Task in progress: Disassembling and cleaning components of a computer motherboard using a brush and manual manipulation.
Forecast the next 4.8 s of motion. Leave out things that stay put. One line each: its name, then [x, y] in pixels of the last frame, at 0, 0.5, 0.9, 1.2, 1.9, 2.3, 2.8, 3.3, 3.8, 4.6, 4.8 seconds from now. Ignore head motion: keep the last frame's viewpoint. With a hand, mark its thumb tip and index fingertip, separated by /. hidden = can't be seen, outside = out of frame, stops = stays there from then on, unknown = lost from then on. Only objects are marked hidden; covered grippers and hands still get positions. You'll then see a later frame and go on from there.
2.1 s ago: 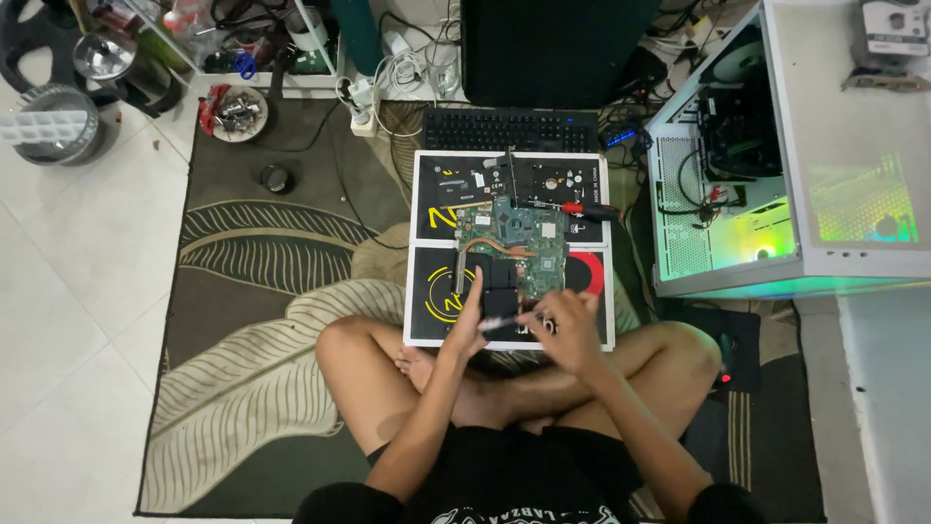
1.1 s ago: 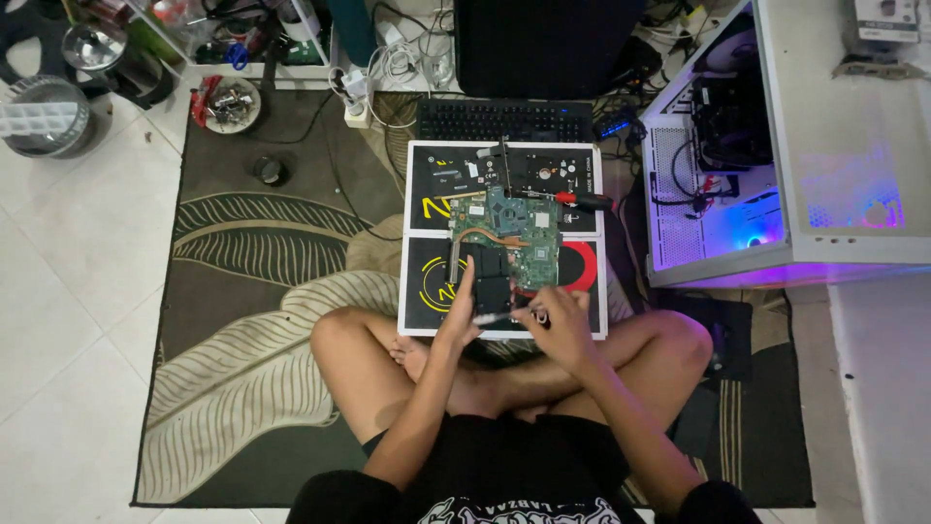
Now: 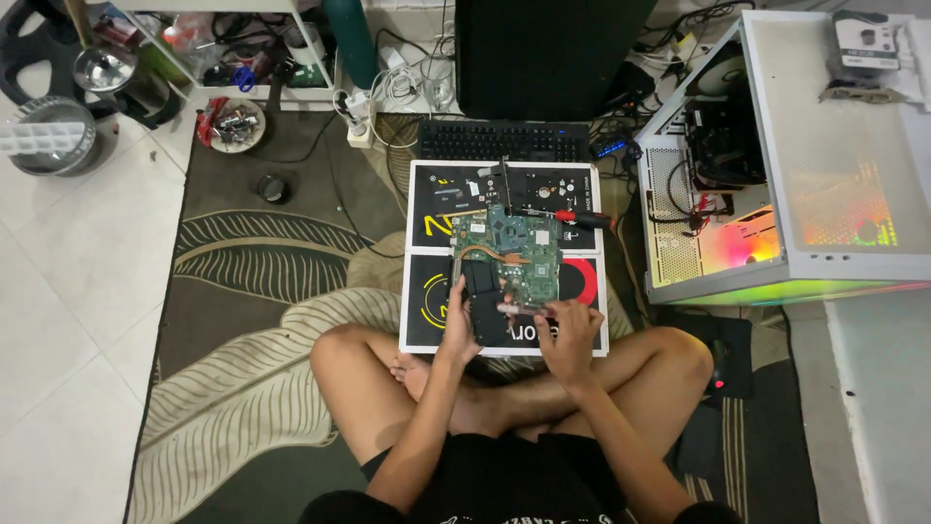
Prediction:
black finned heatsink: [486, 301] [494, 301] [489, 313] [485, 314] [489, 324] [494, 322] [500, 354] [500, 413] [523, 495] outside outside
toothbrush: [538, 311] [536, 312] [559, 311] [520, 343] [537, 304] [509, 353] [515, 369] [535, 403] [579, 458] outside outside
left hand: [459, 272]/[502, 278] [472, 265]/[512, 276] [476, 287]/[489, 289] [480, 277]/[506, 280] [492, 288]/[503, 286] [493, 291]/[499, 290] [499, 314]/[503, 309] [500, 375]/[511, 358] [524, 450]/[551, 426] outside outside
right hand: [531, 313]/[544, 305] [533, 312]/[542, 300] [553, 312]/[551, 301] [520, 343]/[526, 340] [539, 309]/[547, 308] [509, 353]/[517, 344] [519, 373]/[528, 366] [541, 409]/[554, 401] [590, 454]/[599, 450] outside outside

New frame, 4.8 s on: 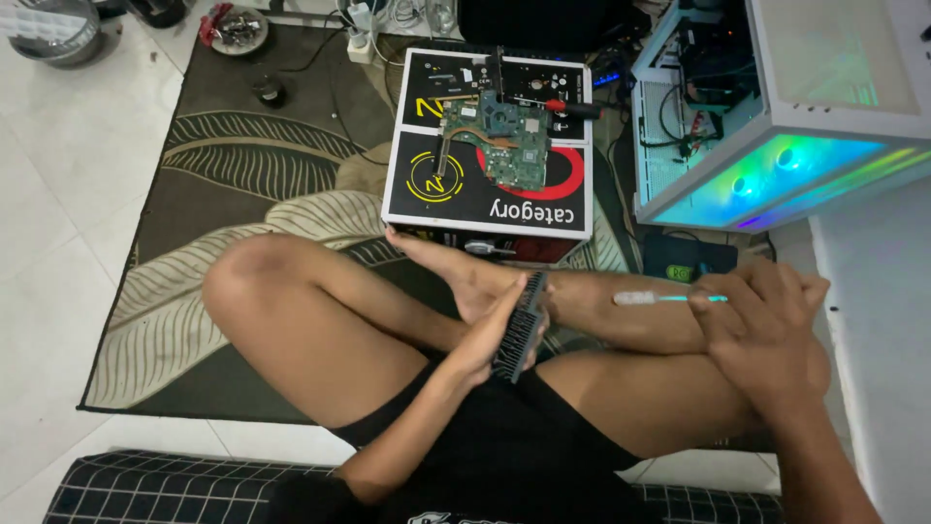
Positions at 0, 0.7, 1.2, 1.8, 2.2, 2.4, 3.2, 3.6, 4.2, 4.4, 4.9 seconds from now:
black finned heatsink: [519, 327] [521, 306] [444, 241] [461, 114] [472, 165] [469, 153] [471, 150] [472, 158] [471, 157] [471, 153] [469, 150]
toothbrush: [678, 298] [634, 289] [556, 178] [533, 158] [508, 162] [489, 182] [482, 170] [515, 133] [501, 144] [513, 132] [498, 156]
left hand: [519, 275]/[553, 285] [508, 265]/[537, 281] [436, 202]/[461, 209] [466, 55]/[477, 82] [469, 130]/[488, 153] [464, 125]/[485, 148] [466, 114]/[486, 137] [470, 121]/[490, 143] [465, 117]/[483, 150] stops
right hand: [699, 298]/[702, 297] [648, 292]/[648, 287] [576, 172]/[588, 179] [543, 159]/[538, 166] [516, 171]/[514, 166] [504, 182]/[504, 174] [491, 166]/[500, 166] [525, 131]/[529, 130] [510, 141]/[521, 142] [523, 131]/[529, 130] [510, 153]/[518, 151]

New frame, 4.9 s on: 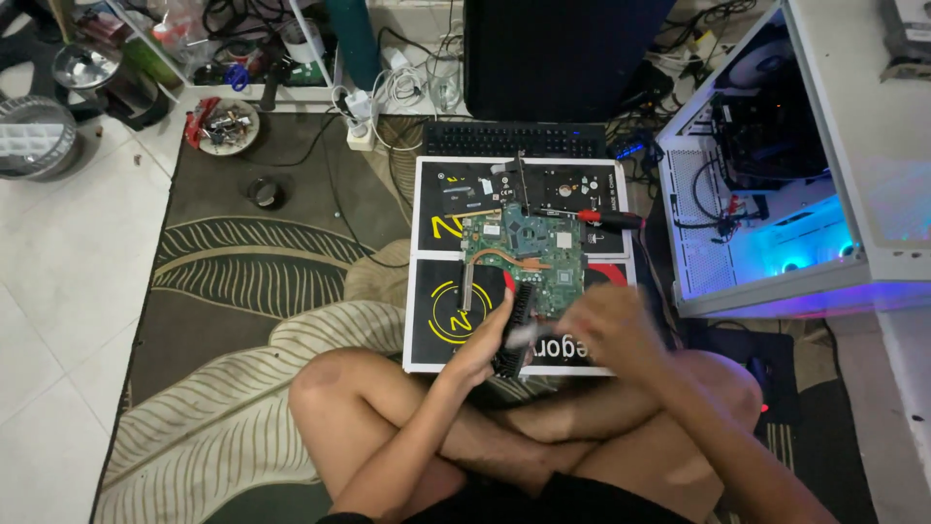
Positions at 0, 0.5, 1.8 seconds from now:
left hand: [509, 287]/[531, 319] [533, 281]/[532, 292] [512, 300]/[534, 299]

